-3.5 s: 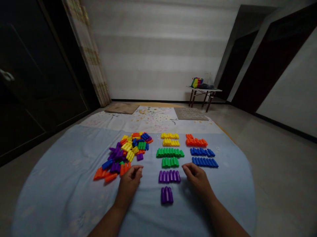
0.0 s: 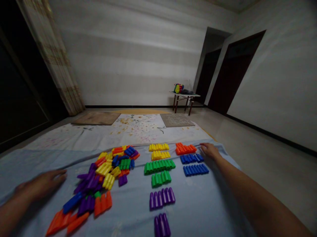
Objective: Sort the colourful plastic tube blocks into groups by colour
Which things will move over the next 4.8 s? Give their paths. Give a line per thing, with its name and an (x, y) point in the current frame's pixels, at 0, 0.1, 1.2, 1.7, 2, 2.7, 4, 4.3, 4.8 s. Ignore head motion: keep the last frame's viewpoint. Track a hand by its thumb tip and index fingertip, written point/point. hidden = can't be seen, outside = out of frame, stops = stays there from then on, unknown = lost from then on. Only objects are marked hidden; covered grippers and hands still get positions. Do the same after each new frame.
right hand: (200, 147)/(199, 145) (195, 141)/(194, 141) (182, 139)/(180, 140) (203, 150)/(201, 148) (213, 170)/(215, 165) (214, 172)/(216, 165) (171, 207)/(175, 217) (170, 215)/(173, 225) (191, 182)/(188, 187)

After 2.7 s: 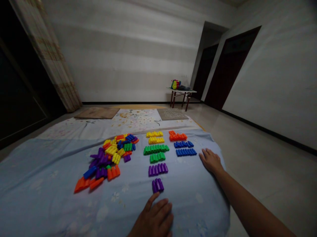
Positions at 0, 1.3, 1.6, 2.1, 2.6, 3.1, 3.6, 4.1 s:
orange tube block: (113, 172) (113, 172) (113, 172) (113, 172) (117, 175) (142, 173) (142, 173) (142, 170)
left hand: (173, 229)/(172, 219) (160, 193)/(157, 181) (156, 201)/(159, 186) (143, 178)/(146, 177) (118, 179)/(118, 169) (142, 176)/(143, 163) (139, 178)/(140, 167) (141, 175)/(140, 169)
right hand: (201, 155)/(203, 150) (163, 176)/(166, 182) (162, 181)/(165, 188) (178, 158)/(177, 163) (180, 155)/(178, 159) (175, 155)/(174, 160) (172, 159)/(171, 164) (172, 157)/(171, 164)

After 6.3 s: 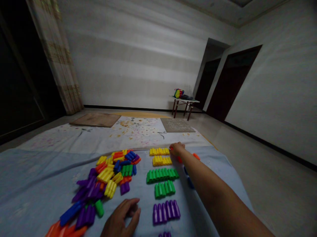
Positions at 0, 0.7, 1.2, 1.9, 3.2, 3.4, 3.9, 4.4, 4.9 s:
orange tube block: (172, 151) (179, 151) stops
purple tube block: (125, 188) (125, 188) (125, 188) (137, 194) (189, 206) (189, 204) (182, 207) stops
orange tube block: (126, 180) (126, 180) (126, 180) (126, 180) (134, 207) (135, 208) (135, 211) (132, 209) (131, 214)
left hand: (139, 209)/(140, 202) (138, 210)/(140, 203) (130, 206)/(131, 215) (118, 202)/(117, 189) (138, 213)/(138, 192) (138, 215)/(137, 192) (128, 204)/(132, 190) (113, 200)/(122, 192) (112, 198)/(121, 191)
right hand: (170, 150)/(171, 148) (168, 159)/(164, 157) (131, 190)/(128, 186) (138, 202)/(134, 189) (191, 216)/(186, 195) (192, 215)/(184, 198) (178, 206)/(173, 190) (130, 220)/(131, 202) (134, 225)/(126, 211)

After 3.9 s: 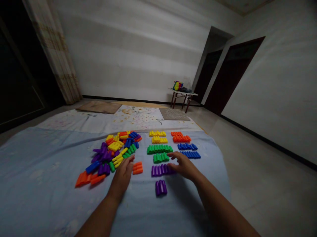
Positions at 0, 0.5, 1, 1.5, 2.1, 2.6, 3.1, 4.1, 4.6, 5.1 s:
orange tube block: (138, 168) (135, 168) (135, 171) (172, 127) (174, 132) (179, 135) stops
purple tube block: hidden hidden hidden hidden hidden hidden hidden (103, 158) (102, 156) (125, 159)
left hand: (133, 162)/(135, 156) (122, 159)/(127, 157) (121, 158)/(126, 157) (121, 158)/(126, 158) (121, 158)/(126, 158) (123, 160)/(130, 161) (132, 163)/(137, 163) (133, 167)/(127, 154) (104, 158)/(102, 152) unknown
right hand: (169, 165)/(166, 156) (134, 173)/(134, 164) (137, 177)/(131, 169) (174, 131)/(170, 126) (171, 131)/(172, 130) (163, 139)/(157, 137) (178, 154)/(175, 151) (178, 156)/(173, 154) stops

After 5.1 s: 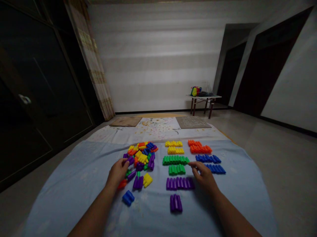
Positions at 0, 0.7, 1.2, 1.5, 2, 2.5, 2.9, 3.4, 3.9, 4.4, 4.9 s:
purple tube block: (142, 168) (171, 175) (188, 185) (190, 200) (187, 199) (191, 200) stops
purple tube block: (138, 182) (138, 182) (138, 182) (138, 182) (138, 182) (139, 181) (139, 180) (142, 184) (144, 182) (165, 204) (168, 200)
right hand: (194, 168)/(188, 165) (176, 185)/(170, 170) (185, 192)/(181, 179) (189, 214)/(185, 191) (187, 212)/(183, 191) (197, 174)/(196, 177) stops

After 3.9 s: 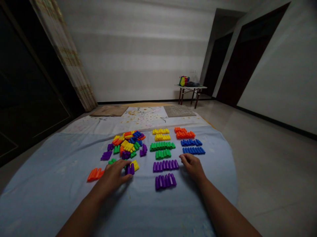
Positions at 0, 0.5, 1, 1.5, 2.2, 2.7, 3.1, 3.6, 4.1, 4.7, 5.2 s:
purple tube block: (130, 169) (151, 185) (154, 182) stops
yellow tube block: (135, 165) (135, 165) (135, 165) (135, 165) (138, 161) (136, 167) (139, 162) (159, 133) (156, 130) (158, 137) (158, 137)
left hand: (131, 175)/(132, 164) (151, 194)/(155, 178) (152, 190)/(157, 174) (152, 183)/(153, 169) (138, 166)/(138, 157) (133, 174)/(136, 158) (139, 166)/(140, 159) (159, 138)/(158, 131) (166, 137)/(165, 133) (135, 139)/(132, 136) (133, 147)/(130, 139)

